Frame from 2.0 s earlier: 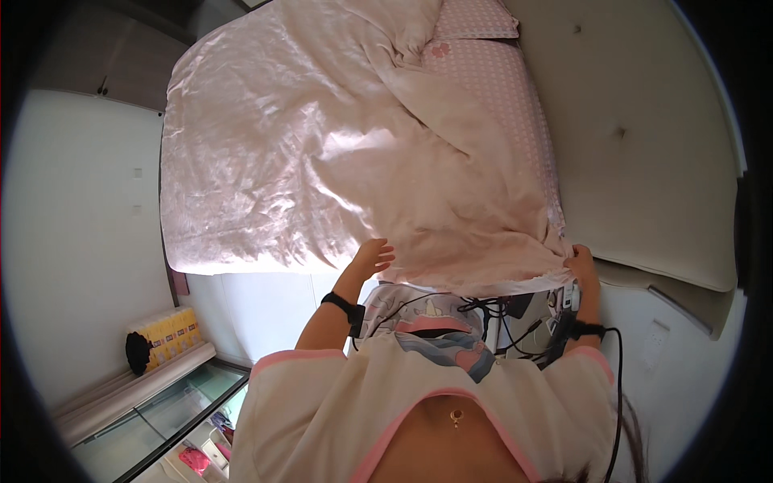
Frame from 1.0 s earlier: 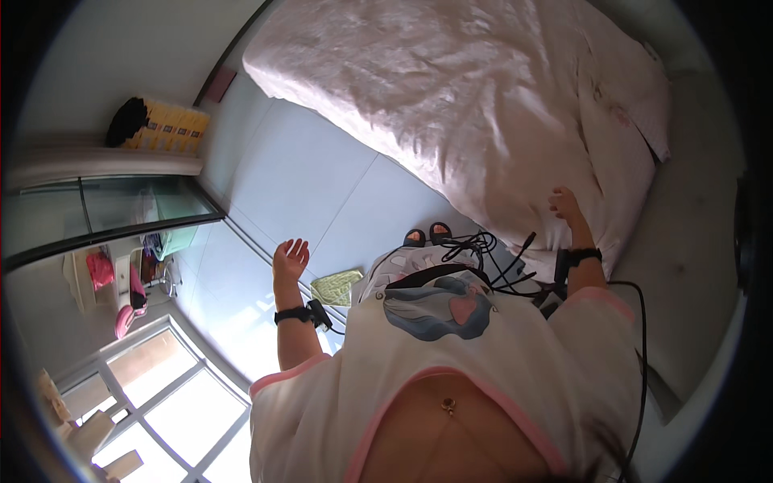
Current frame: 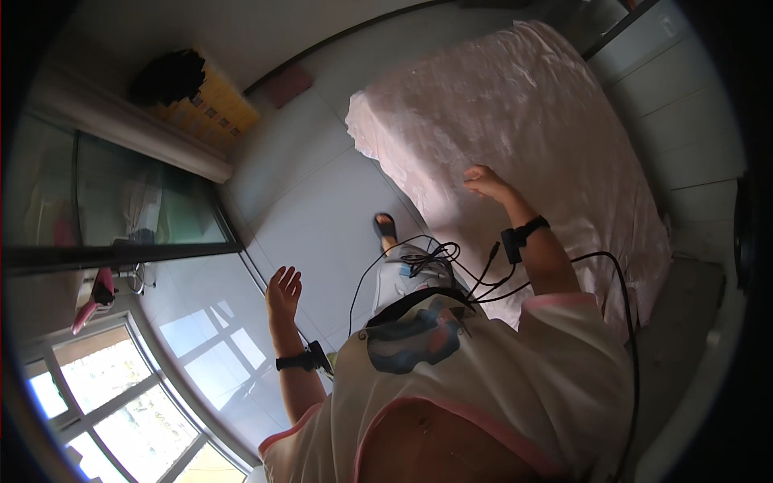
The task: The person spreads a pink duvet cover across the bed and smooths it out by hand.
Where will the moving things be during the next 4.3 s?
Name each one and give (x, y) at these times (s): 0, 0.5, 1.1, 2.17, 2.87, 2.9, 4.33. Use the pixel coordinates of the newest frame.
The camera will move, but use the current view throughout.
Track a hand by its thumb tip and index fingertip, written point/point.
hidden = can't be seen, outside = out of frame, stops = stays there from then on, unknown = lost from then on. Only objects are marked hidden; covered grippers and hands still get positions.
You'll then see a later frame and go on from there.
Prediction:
pink satin duvet cover: (525, 157) (525, 157) (525, 157) (525, 157) (529, 153) (528, 152) (549, 216)
left hand: (277, 273)/(283, 268) (235, 148)/(242, 149) outside/(315, 1) outside/(503, 1) (540, 33)/(541, 34) (540, 34)/(541, 36) (566, 8)/(566, 11)
right hand: (465, 182)/(468, 174) (399, 104)/(407, 105) (474, 73)/(474, 78) (541, 53)/(540, 59) (512, 33)/(519, 42) (513, 34)/(520, 42) (584, 50)/(587, 56)

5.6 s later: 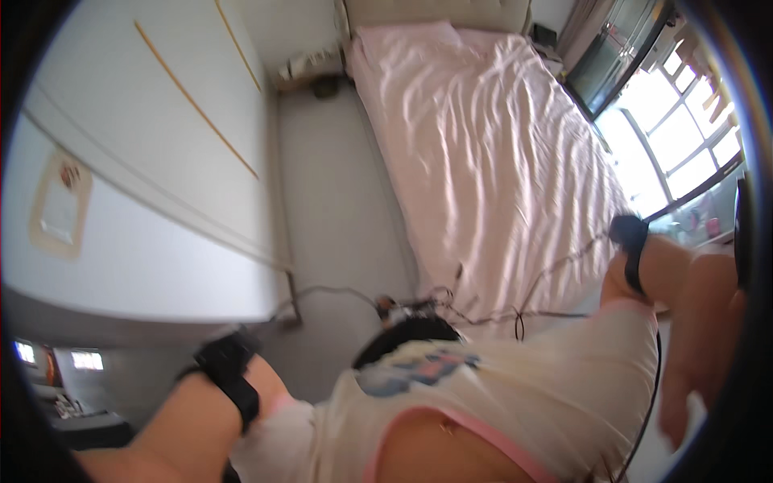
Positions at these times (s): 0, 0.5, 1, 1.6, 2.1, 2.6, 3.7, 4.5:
pink satin duvet cover: (495, 163) (495, 163) (495, 163) (495, 163) (495, 163) (487, 144) (458, 119) (474, 149)

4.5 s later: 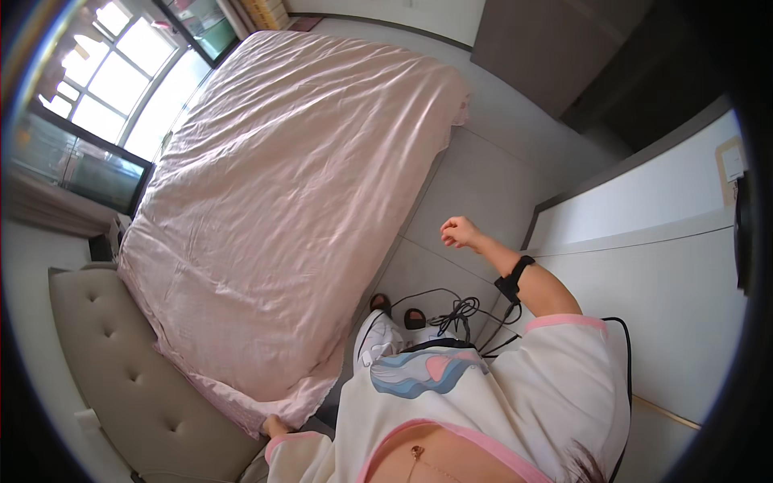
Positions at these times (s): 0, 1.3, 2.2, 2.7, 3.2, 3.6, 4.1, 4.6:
pink satin duvet cover: (284, 199) (322, 120) (347, 144) (348, 140) (329, 143) (310, 133) (301, 112) (309, 109)
left hand: (269, 403)/(267, 409) (402, 194)/(404, 205) (428, 195)/(430, 194) (443, 214)/(445, 221) (412, 229)/(411, 231) (348, 213)/(348, 209) (287, 120)/(279, 139) (318, 146)/(307, 154)
right hand: (445, 232)/(443, 233) (480, 85)/(483, 92) (483, 88)/(484, 93) (504, 78)/(506, 80) (507, 71)/(508, 67) (468, 42)/(467, 40) (387, 28)/(389, 22) (413, 50)/(420, 45)

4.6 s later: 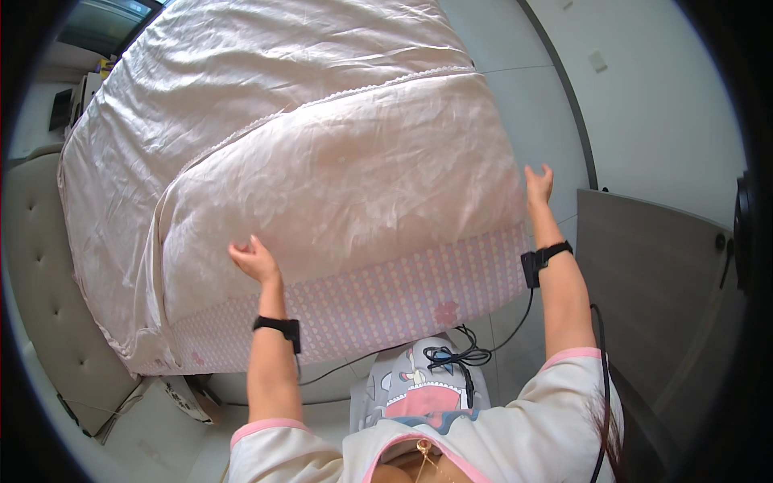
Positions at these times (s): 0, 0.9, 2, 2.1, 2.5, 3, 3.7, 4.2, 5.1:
pink satin duvet cover: (290, 139) (309, 132) (201, 154) (201, 154) (201, 154) (201, 154) (201, 183) (167, 186) (196, 190)
left hand: (252, 238)/(231, 243) (215, 127)/(210, 133) (264, 415)/(266, 408) (251, 429)/(254, 422) (234, 457)/(236, 452) (162, 404)/(163, 400) (144, 354)/(142, 346) (74, 319)/(74, 313) (93, 340)/(93, 334)
right hand: (526, 166)/(543, 165) (475, 60)/(485, 55) (288, 247)/(290, 232) (226, 302)/(227, 290) (169, 373)/(172, 367) (173, 332)/(180, 321) (170, 322)/(175, 313) (61, 257)/(63, 243) (193, 290)/(200, 285)

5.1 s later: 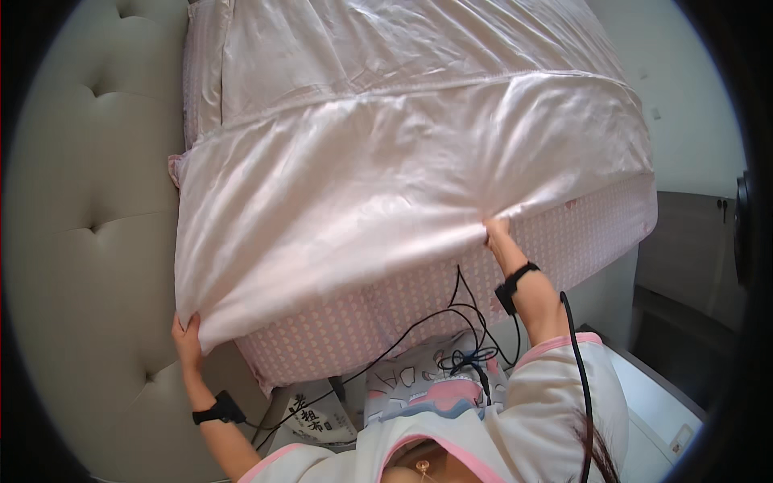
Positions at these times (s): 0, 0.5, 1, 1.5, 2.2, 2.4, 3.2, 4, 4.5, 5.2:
pink satin duvet cover: (399, 127) (399, 117) (411, 112) (401, 107) (397, 118) (399, 123) (385, 135) (403, 125) (455, 71) (455, 71)
left hand: (197, 314)/(192, 302) (284, 322)/(267, 299) (253, 241)/(221, 245) (192, 261)/(190, 260) (215, 309)/(217, 302) (218, 333)/(211, 330) (230, 344)/(217, 344) (304, 322)/(274, 303) (412, 337)/(388, 313) (542, 320)/(539, 297)
right hand: (484, 216)/(488, 213) (345, 190)/(362, 173) (335, 174)/(328, 167) (219, 129)/(224, 132) (392, 168)/(396, 153) (419, 238)/(414, 213) (416, 267)/(409, 261) (390, 284)/(378, 261) (641, 234)/(639, 231) (676, 408)/(679, 406)

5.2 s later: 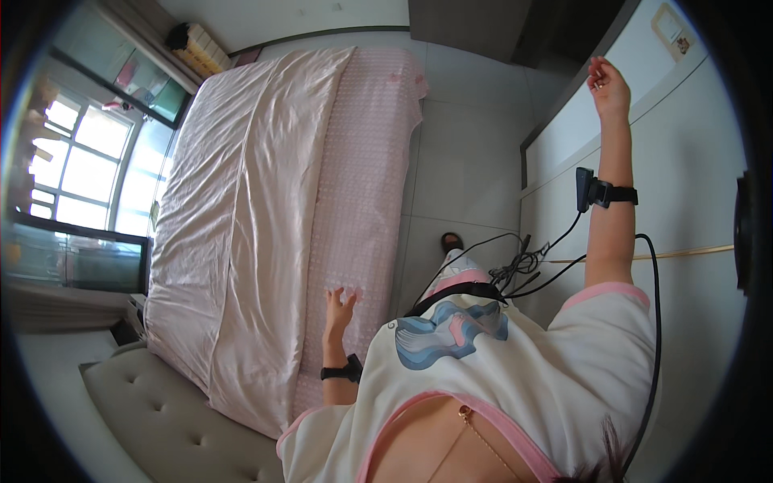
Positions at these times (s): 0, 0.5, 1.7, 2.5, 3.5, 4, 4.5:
pink satin duvet cover: (242, 217) (242, 217) (242, 217) (242, 217) (282, 104) (291, 104) (286, 112)
left hand: (352, 296)/(339, 288) (374, 218)/(363, 220) (396, 88)/(398, 99) (331, 54)/(332, 61) (356, 70)/(359, 71) (352, 55)/(357, 61) (373, 46)/(376, 47)
right hand: (602, 65)/(600, 59) (520, 44)/(515, 42) outside outside (288, 77)/(285, 78) (305, 59)/(303, 66) (306, 55)/(303, 62)

